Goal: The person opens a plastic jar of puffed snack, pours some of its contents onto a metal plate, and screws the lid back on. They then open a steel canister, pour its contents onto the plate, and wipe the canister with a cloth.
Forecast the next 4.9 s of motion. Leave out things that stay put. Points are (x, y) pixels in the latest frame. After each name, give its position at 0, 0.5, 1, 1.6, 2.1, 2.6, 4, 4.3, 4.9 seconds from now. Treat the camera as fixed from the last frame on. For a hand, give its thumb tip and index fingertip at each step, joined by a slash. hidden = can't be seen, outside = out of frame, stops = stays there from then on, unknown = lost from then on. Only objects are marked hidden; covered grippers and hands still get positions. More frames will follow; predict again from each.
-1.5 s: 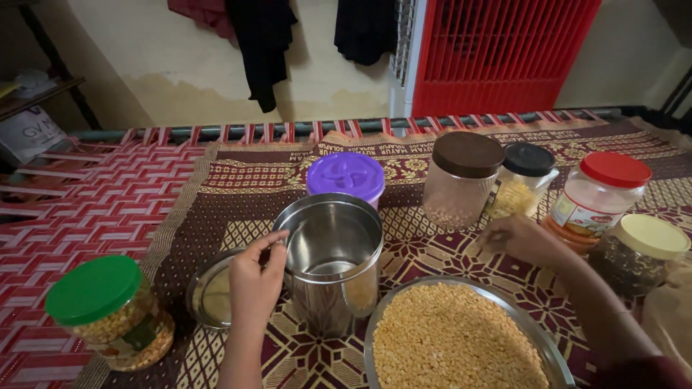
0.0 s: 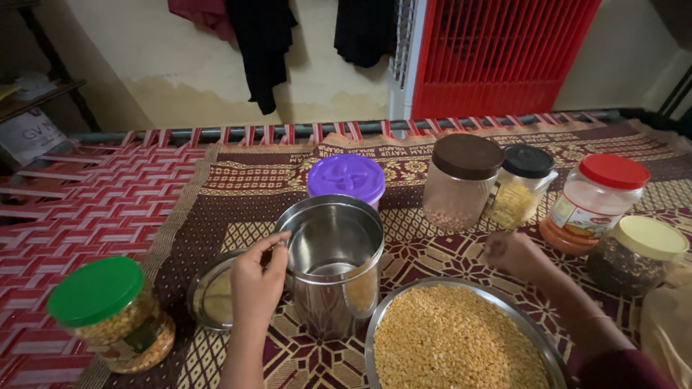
metal plate of yellow lentils: (463, 348) (463, 348) (463, 348) (463, 348) (463, 348) (461, 348) (451, 371) stops
right hand: (482, 261)/(486, 254) (462, 253)/(451, 244) (460, 245)/(451, 241) (480, 241)/(480, 226) (470, 274)/(467, 265) (454, 279)/(446, 281) (396, 297)/(397, 287) (410, 303)/(409, 296) (448, 321)/(441, 316)

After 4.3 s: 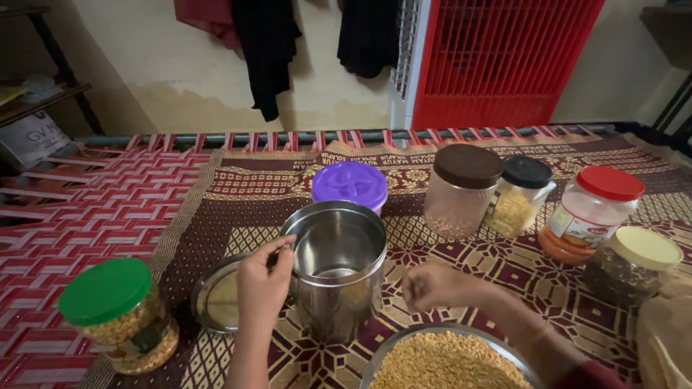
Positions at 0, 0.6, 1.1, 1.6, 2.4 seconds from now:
open steel canister: (335, 270) (336, 271) (320, 301) (331, 295) (337, 280)
metal plate of yellow lentils: (452, 376) (454, 378) (461, 357) (467, 333) (470, 334)
left hand: (288, 250)/(293, 237) (291, 249)/(293, 240) (268, 266)/(270, 250) (277, 263)/(283, 246) (282, 254)/(278, 241)
right hand: (411, 308)/(410, 301) (448, 327)/(442, 322) (461, 295)/(453, 289) (474, 268)/(466, 259) (473, 252)/(477, 252)

